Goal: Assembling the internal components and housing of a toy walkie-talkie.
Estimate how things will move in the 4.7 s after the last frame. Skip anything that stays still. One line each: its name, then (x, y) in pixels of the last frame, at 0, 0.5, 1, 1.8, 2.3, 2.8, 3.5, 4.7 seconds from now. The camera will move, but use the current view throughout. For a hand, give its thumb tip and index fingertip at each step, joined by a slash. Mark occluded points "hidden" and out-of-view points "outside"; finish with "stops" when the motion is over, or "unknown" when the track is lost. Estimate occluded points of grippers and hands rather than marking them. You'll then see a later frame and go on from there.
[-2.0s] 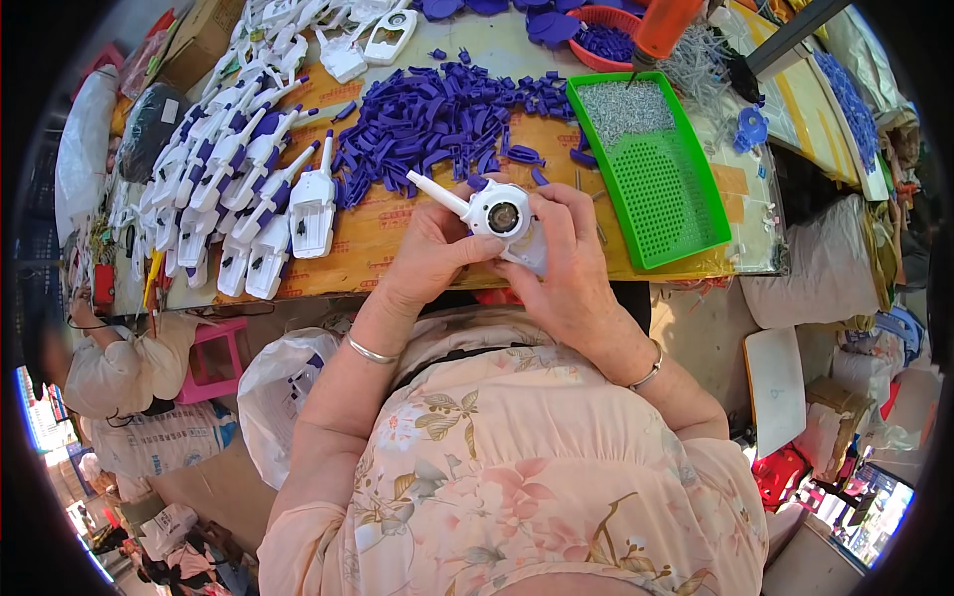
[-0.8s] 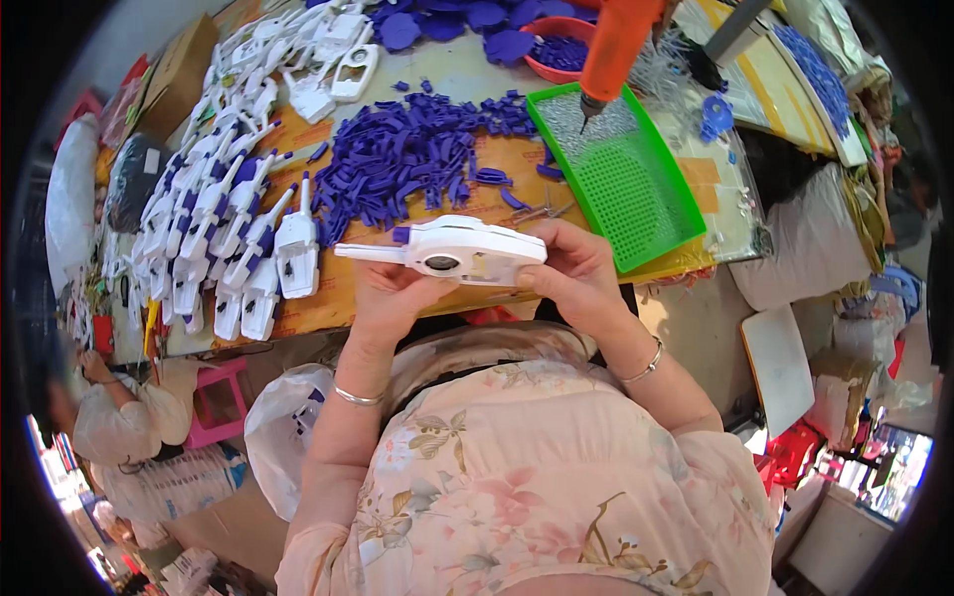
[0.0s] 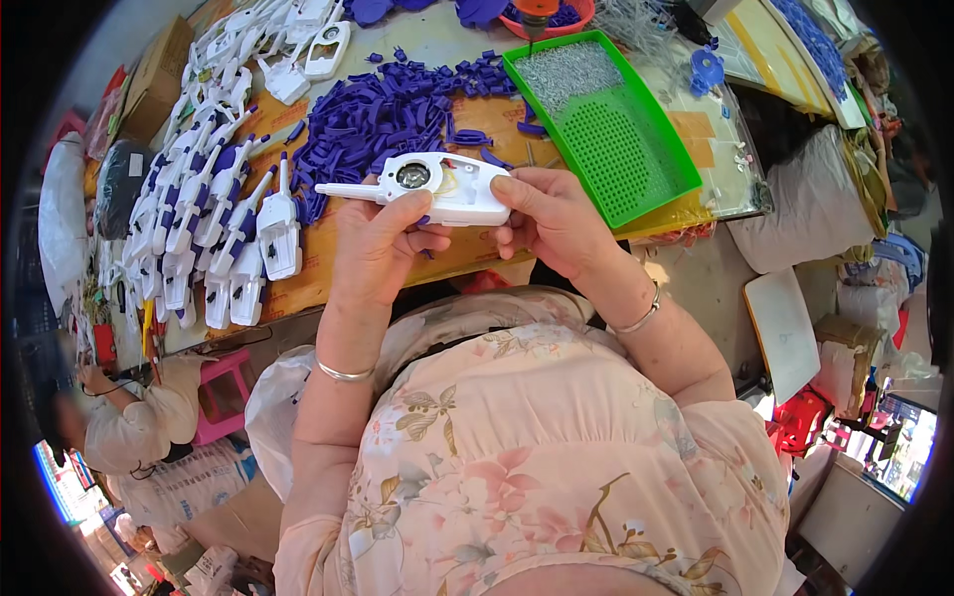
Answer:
white toy walkie-talkie with purple buttons: (440, 189) (430, 181) (430, 178) (432, 189) (427, 176) (421, 177) (432, 181) (465, 211)
left hand: (421, 195)/(420, 173) (416, 187)/(408, 169) (411, 185)/(414, 166) (409, 185)/(421, 178) (443, 203)/(442, 181) (432, 196)/(439, 186) (449, 239)/(438, 198) (465, 251)/(441, 191)
right hand: (498, 178)/(484, 194) (486, 176)/(470, 181) (484, 180)/(476, 183) (480, 192)/(472, 198) (471, 198)/(462, 208) (460, 192)/(458, 217) (465, 208)/(461, 178) (502, 209)/(487, 168)

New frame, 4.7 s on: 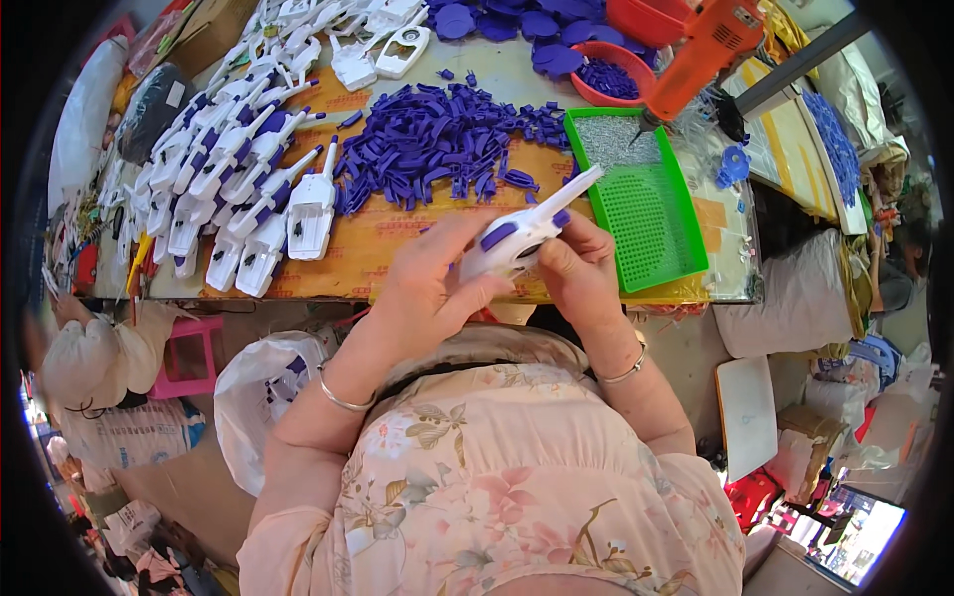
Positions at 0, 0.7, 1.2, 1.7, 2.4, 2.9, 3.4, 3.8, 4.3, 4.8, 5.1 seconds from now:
white toy walkie-talkie with purple buttons: (507, 244) (495, 244) (500, 246) (483, 257) (476, 279) (498, 288) (505, 317) (505, 328) (507, 327) (461, 292) (434, 268)
small purple antenna cap: hidden hidden hidden hidden hidden (642, 149) (539, 210) (541, 231) (530, 234) (434, 191) (385, 177)
left hand: (500, 281)/(495, 221) (467, 265)/(467, 231) (498, 204)/(502, 200) (476, 199)/(483, 193) (486, 217)/(492, 216) (514, 224)/(525, 212) (534, 257)/(541, 242) (538, 264)/(543, 261) (533, 260)/(537, 258) (467, 279)/(479, 255) (424, 244)/(438, 226)
right hand: (538, 251)/(533, 210) (520, 250)/(520, 218) (509, 259)/(513, 221) (636, 192)/(632, 183) (584, 79)/(584, 69) (646, 155)/(642, 150) (550, 205)/(536, 199) (548, 228)/(537, 224) (535, 232)/(531, 233) (461, 138)/(458, 126) (533, 67)/(538, 52)

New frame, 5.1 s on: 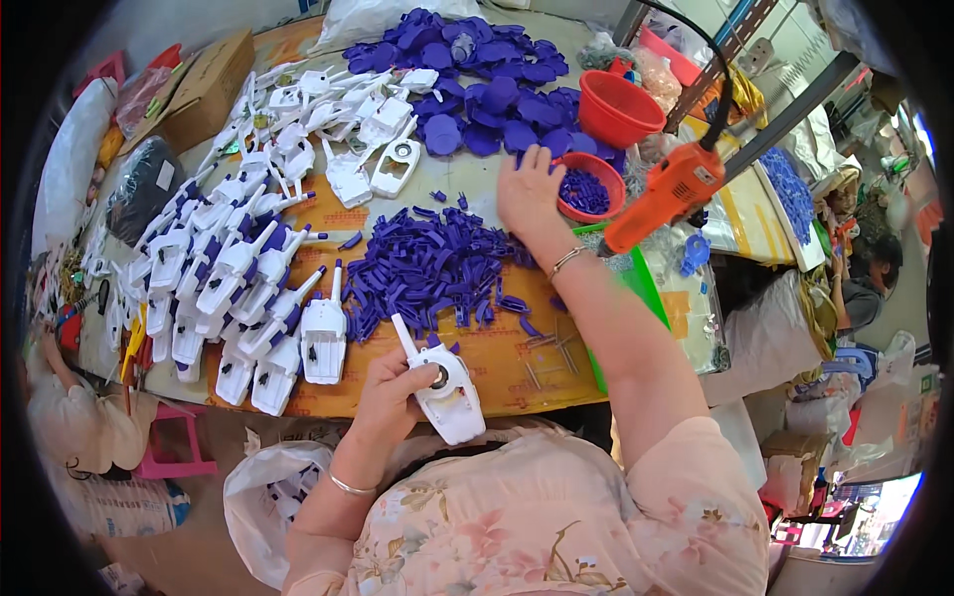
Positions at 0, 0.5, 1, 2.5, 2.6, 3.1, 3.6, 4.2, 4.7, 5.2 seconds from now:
white toy walkie-talkie with purple buttons: (444, 392) (437, 377) (444, 325) (466, 372) (464, 365) (481, 332) (483, 332) (154, 247) hidden hidden
small purple antenna cap: (392, 308) (373, 305) (371, 284) (344, 373) (342, 363) (497, 225) (528, 235) (191, 183) hidden hidden
purple rounded faceplate cover: hidden (493, 193) (475, 341) (470, 383) (469, 376) (481, 339) (486, 338) hidden hidden hidden
left hand: (434, 371)/(444, 352) (416, 350)/(425, 326) (421, 320)/(430, 283) (478, 413)/(458, 338) (479, 402)/(458, 326) (485, 373)/(474, 337) (477, 375)/(467, 334) (174, 259)/(173, 241) (248, 219)/(249, 186) (398, 174)/(384, 149)
right hand: (513, 182)/(517, 165) (496, 220)/(498, 166) (470, 374)/(480, 312) (505, 394)/(515, 349) (503, 386)/(510, 349) (509, 325)/(493, 303) (509, 327)/(495, 304) (513, 351)/(512, 340) (513, 352)/(512, 347) (504, 360)/(507, 356)

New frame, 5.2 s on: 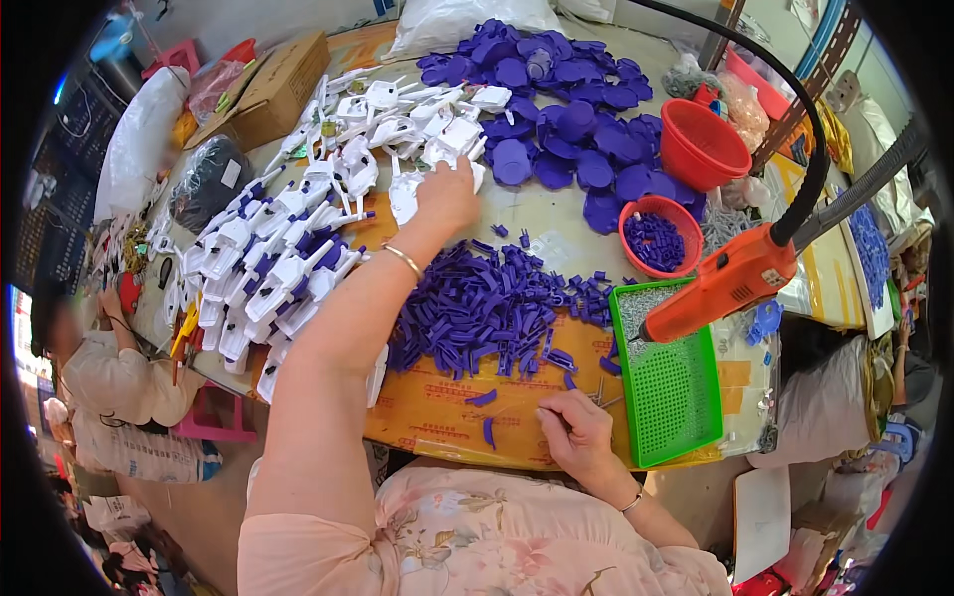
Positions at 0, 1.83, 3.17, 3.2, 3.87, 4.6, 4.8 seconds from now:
white front shell with speaker: (464, 174) (457, 401) (558, 416) (561, 418) (593, 435) (590, 441) (582, 463)
white back shell with antenna: (408, 197) (540, 427) (538, 462) (538, 462) (532, 435) (506, 440) (499, 447)
small wired circuit board: hidden (506, 397) hidden hidden (569, 395) (560, 391) (546, 400)
left hand: (468, 196)/(456, 169) (451, 387)/(472, 358) (550, 398)/(578, 375) (550, 399)/(578, 373) (501, 423)/(486, 386) (508, 416)/(522, 406) (505, 418)/(520, 415)
right hand: (545, 411)/(547, 408) (555, 436)/(571, 404) (565, 418)/(586, 374) (565, 418)/(587, 372) (589, 431)/(586, 399) (599, 438)/(582, 395) (592, 467)/(565, 426)

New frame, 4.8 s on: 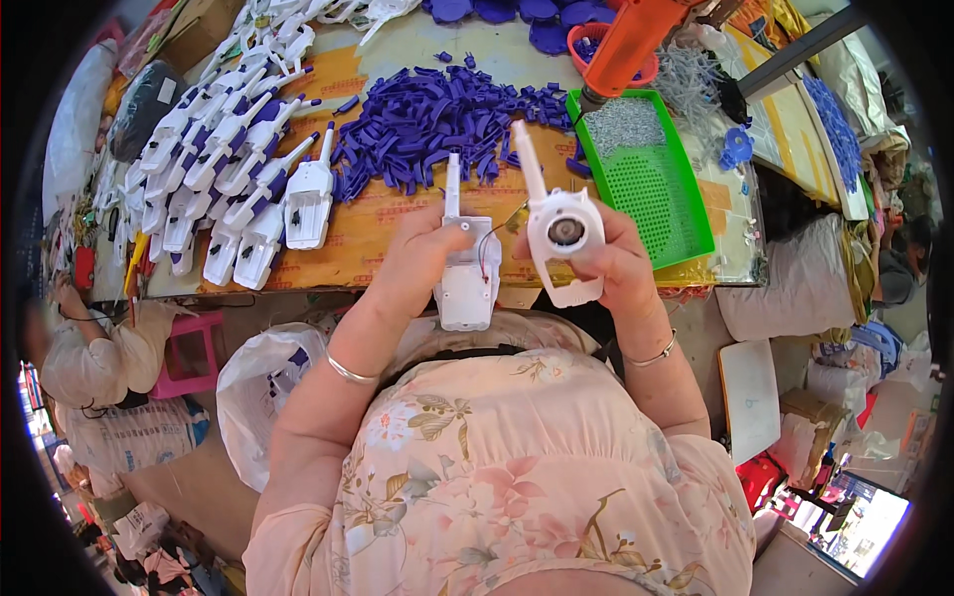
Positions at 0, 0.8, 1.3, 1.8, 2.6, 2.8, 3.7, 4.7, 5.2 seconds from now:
white front shell with speaker: (566, 244) (531, 243) (492, 283) (504, 322) (524, 332) (524, 335) (531, 342) (530, 321) (550, 300)
white back shell with antenna: (467, 273) (470, 286) (471, 245) (480, 264) (496, 282) (491, 281) (499, 282) (491, 277) (491, 264)
small wired circuit board: (509, 193) (460, 247) (451, 223) (480, 241) (491, 261) (487, 268) (475, 280) (510, 243) (551, 236)
left hand: (468, 230)/(484, 227) (452, 216)/(479, 219) (430, 196)/(469, 198) (456, 218)/(493, 221) (483, 246)/(510, 241) (475, 243)/(503, 240) (479, 233)/(504, 242) (482, 260)/(508, 240) (479, 248)/(504, 229)
right hand: (579, 260)/(537, 217) (551, 221)/(530, 213) (515, 321)/(497, 305) (506, 263)/(512, 257) (512, 268)/(507, 243) (505, 274)/(502, 248) (500, 270)/(501, 256) (541, 241)/(532, 226) (564, 221)/(551, 216)

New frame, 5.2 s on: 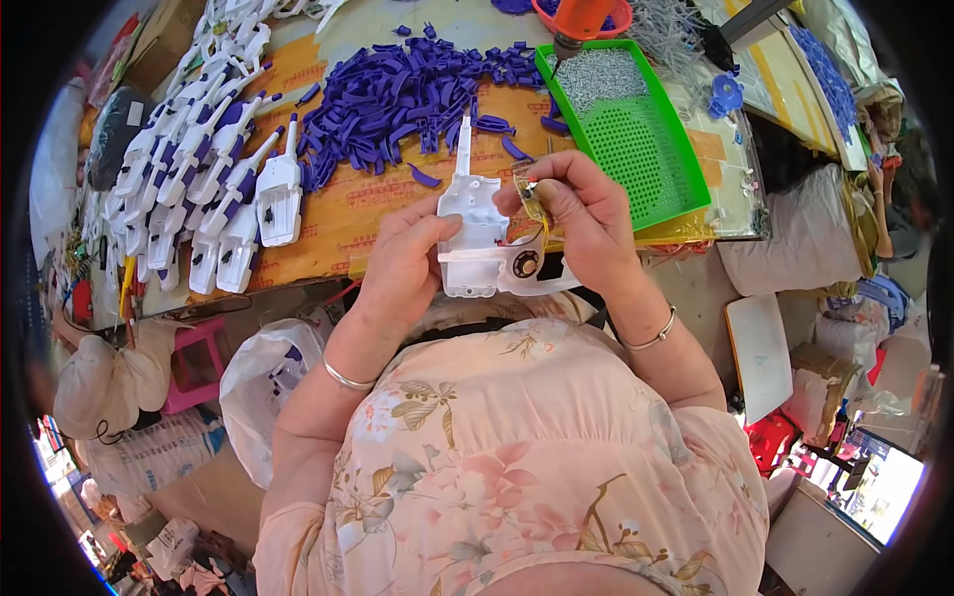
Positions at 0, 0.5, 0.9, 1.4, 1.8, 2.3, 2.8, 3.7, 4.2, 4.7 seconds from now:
white front shell with speaker: (537, 268) (532, 278) (535, 286) (531, 297) (525, 298) (523, 301) (513, 299) (523, 300) stops
white back shell with antenna: (471, 235) (479, 250) (487, 255) (489, 258) (485, 260) (481, 259) (478, 258) (481, 260) (482, 266) (479, 269)
small wired circuit board: (531, 200) (501, 207) (501, 219) (493, 224) (487, 225) (482, 224) (481, 224) (480, 225) (480, 228) (476, 232)
left hand: (455, 221)/(481, 198) (463, 226)/(483, 205) (472, 231)/(494, 205) (465, 234)/(491, 205) (468, 244)/(496, 209) (466, 242)/(492, 206) (466, 240)/(486, 207) (455, 242)/(488, 207) (453, 246)/(487, 211) (461, 250)/(490, 217)
right hand: (543, 182)/(528, 179) (525, 196)/(522, 189) (519, 206)/(519, 191) (514, 216)/(518, 206) (510, 217)/(509, 204) (506, 218)/(503, 207) (508, 224)/(510, 214) (503, 218)/(511, 211) (504, 220)/(511, 215) (498, 226)/(506, 219)

